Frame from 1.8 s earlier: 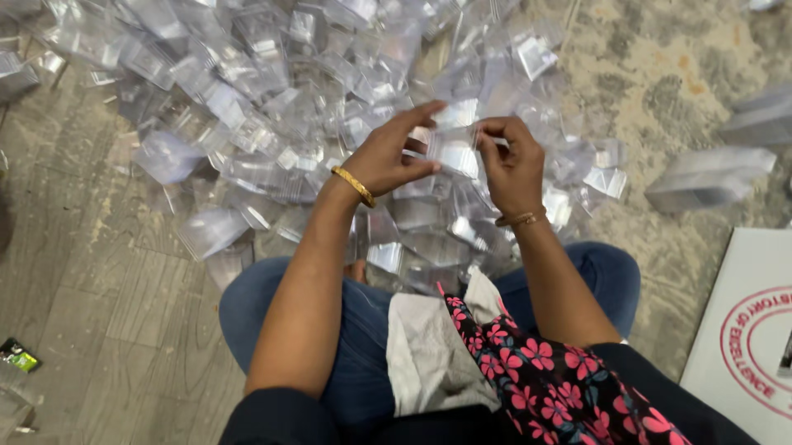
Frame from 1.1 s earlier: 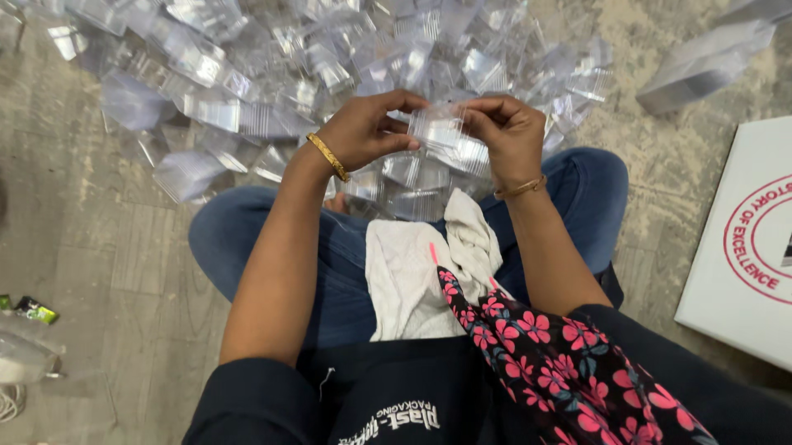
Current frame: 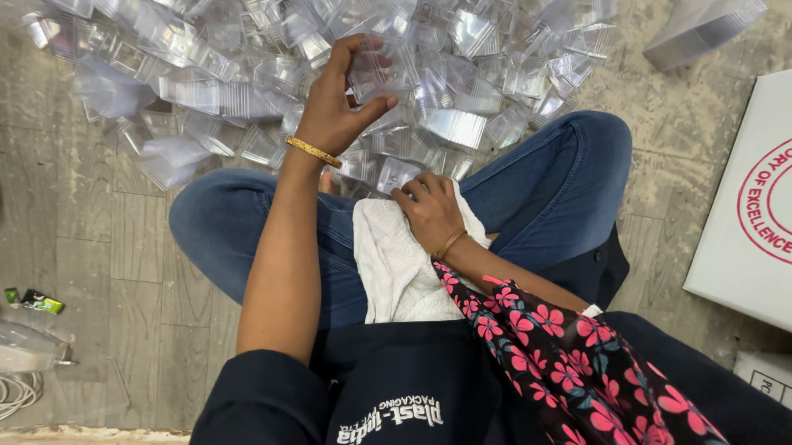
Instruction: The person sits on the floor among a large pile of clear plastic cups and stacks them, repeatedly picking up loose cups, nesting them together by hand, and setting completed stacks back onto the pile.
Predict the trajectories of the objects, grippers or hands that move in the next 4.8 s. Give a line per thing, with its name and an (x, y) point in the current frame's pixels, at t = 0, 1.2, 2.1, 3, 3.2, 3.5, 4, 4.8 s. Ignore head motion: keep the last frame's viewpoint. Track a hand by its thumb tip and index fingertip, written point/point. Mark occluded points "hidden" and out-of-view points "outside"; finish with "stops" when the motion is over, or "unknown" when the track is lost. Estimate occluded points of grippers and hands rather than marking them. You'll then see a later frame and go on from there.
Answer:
short stack of clear square cups: (377, 70) (387, 81) (395, 74) (384, 59) (384, 57) (379, 56) stops
thick frosted stack of plastic cups: (398, 177) (422, 171) (448, 148) (539, 88) (542, 82) (523, 101) (523, 122) (514, 107)
left hand: (396, 102)/(374, 43) (401, 113)/(381, 51) (413, 107)/(390, 48) (402, 91)/(373, 30) stops
right hand: (404, 206)/(393, 192) (420, 195)/(425, 149) (443, 179)/(469, 114) (513, 108)/(571, 65) (528, 112)/(580, 64) (512, 126)/(543, 109) (493, 140)/(559, 114) (510, 139)/(520, 99)

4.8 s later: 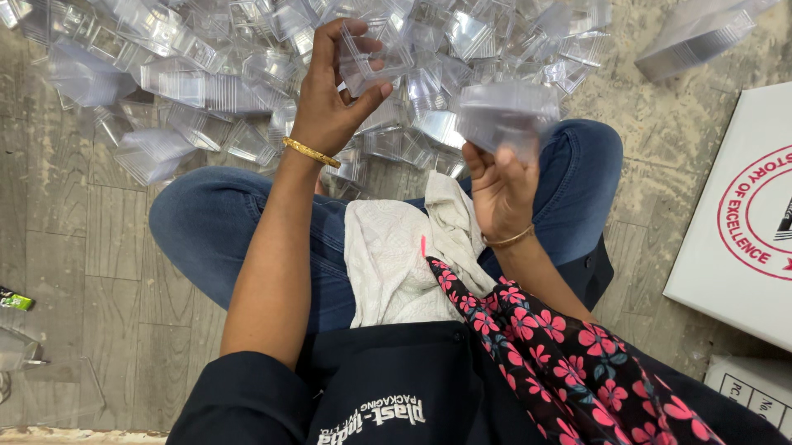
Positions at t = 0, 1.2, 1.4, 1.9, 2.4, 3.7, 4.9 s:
short stack of clear square cups: (372, 54) (343, 45) (347, 54) (400, 96) (421, 124) (420, 120) (382, 96)
thick frosted stack of plastic cups: (507, 117) (413, 61) stops
left hand: (390, 92)/(360, 29) (371, 66)/(328, 15) (377, 78)/(345, 23) (409, 130)/(401, 63) (403, 142)/(434, 91) (405, 143)/(428, 90) (403, 100)/(389, 83)
right hand: (502, 150)/(513, 110) (447, 150)/(438, 157) (451, 150)/(441, 157) (493, 121)/(483, 116) (465, 113)/(462, 103) (493, 113)/(495, 107) (475, 128)/(473, 118)

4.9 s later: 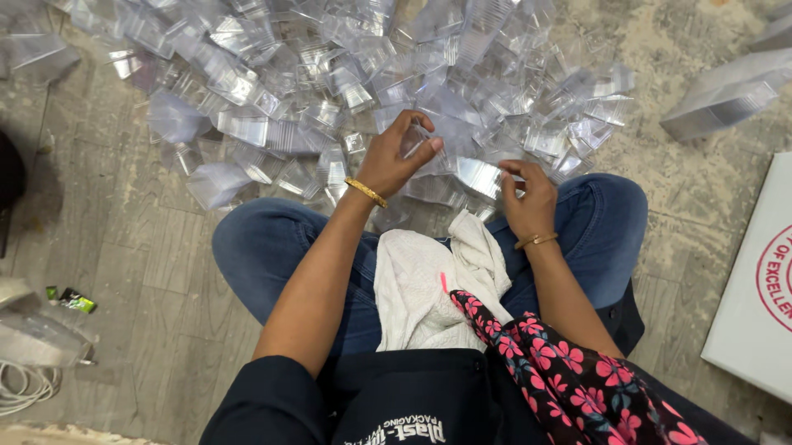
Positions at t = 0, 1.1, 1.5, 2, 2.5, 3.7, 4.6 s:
short stack of clear square cups: (421, 140) (332, 100) (356, 93) (394, 130) (381, 121) (372, 124) (404, 153)
single clear ribbed cup: hidden hidden (388, 83) (417, 117) (491, 136) hidden hidden
stack of clear ribbed cups: hidden hidden hidden hidden hidden (447, 72) (456, 146)
left hand: (439, 144)/(427, 129) (325, 71)/(320, 67) (361, 90)/(353, 96) (395, 113)/(395, 127) (358, 90)/(395, 82) (382, 98)/(379, 95) (421, 127)/(415, 142)
right hand: (504, 172)/(503, 163) (443, 117)/(438, 101) (409, 95)/(412, 74) (432, 130)/(432, 110) (513, 149)/(519, 128) (449, 100)/(461, 46) (454, 176)/(465, 121)

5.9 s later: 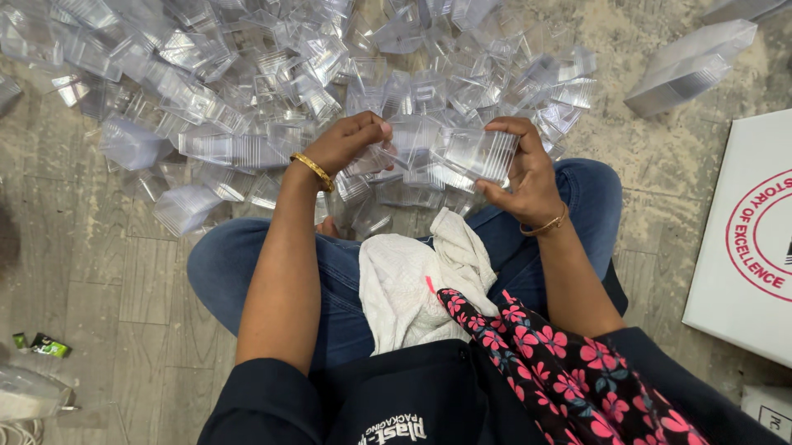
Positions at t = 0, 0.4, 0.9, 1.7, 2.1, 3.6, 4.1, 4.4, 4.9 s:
short stack of clear square cups: (371, 158) (390, 171) (390, 170) (392, 168) (392, 172) (406, 211) (400, 206) (385, 169) (405, 199)
stack of clear ribbed cups: (480, 153) (445, 161) (447, 160) (449, 160) (447, 163) (449, 203) (461, 189) (480, 167) (456, 169)
left hand: (385, 130)/(387, 142) (407, 145)/(408, 154) (412, 147)/(413, 155) (410, 143)/(414, 154) (413, 149)/(415, 158) (430, 196)/(441, 187) (430, 185)/(436, 172) (383, 140)/(392, 129) (424, 171)/(431, 164)
right hand: (480, 188)/(490, 130) (449, 194)/(455, 136) (451, 193)/(459, 134) (451, 194)/(465, 136) (452, 193)/(460, 138) (452, 233)/(445, 179) (467, 220)/(465, 166) (482, 181)/(489, 136) (479, 165)/(467, 147)

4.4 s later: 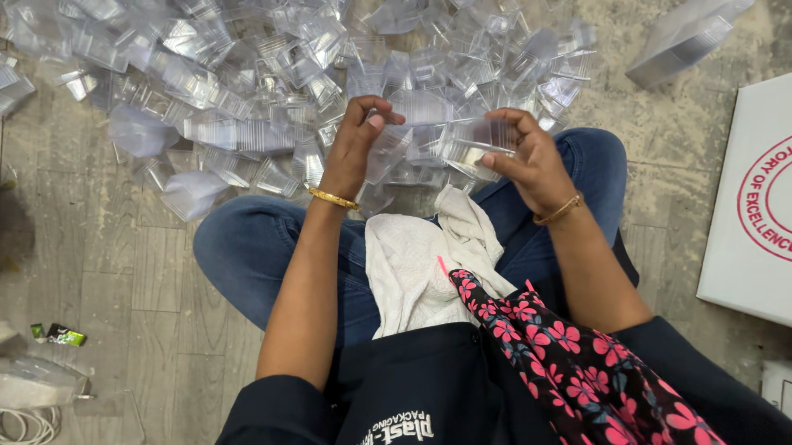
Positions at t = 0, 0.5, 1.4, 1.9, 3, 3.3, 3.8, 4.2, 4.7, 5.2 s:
short stack of clear square cups: (385, 151) (407, 182) (403, 183) (415, 185) (334, 124) (330, 123) (318, 113) stops
stack of clear ribbed cups: (480, 146) (456, 150) (454, 155) (433, 172) (333, 111) (330, 110) (316, 100) stops
single clear square cup: hidden hidden hidden hidden hidden hidden hidden hidden (442, 59) (507, 9)
left hand: (382, 121)/(391, 110) (424, 152)/(431, 147) (415, 148)/(422, 155) (425, 149)/(437, 148) (310, 86)/(324, 93) (307, 91)/(322, 95) (282, 75)/(305, 83) (285, 75)/(305, 84) (288, 74)/(305, 83) unknown
right hand: (483, 159)/(488, 114) (479, 143)/(467, 127) (481, 133)/(462, 143) (443, 153)/(440, 137) (388, 3)/outside outside (421, 115)/(404, 82) (582, 38)/(593, 21) (437, 57)/(433, 48) outside

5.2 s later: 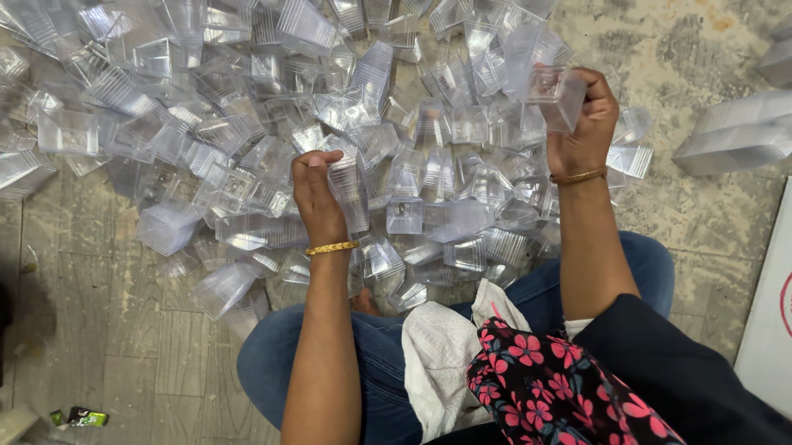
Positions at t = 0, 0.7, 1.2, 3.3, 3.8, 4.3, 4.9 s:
right hand: (559, 86)/(568, 76) (485, 129)/(484, 98) (574, 102)/(608, 92) unknown

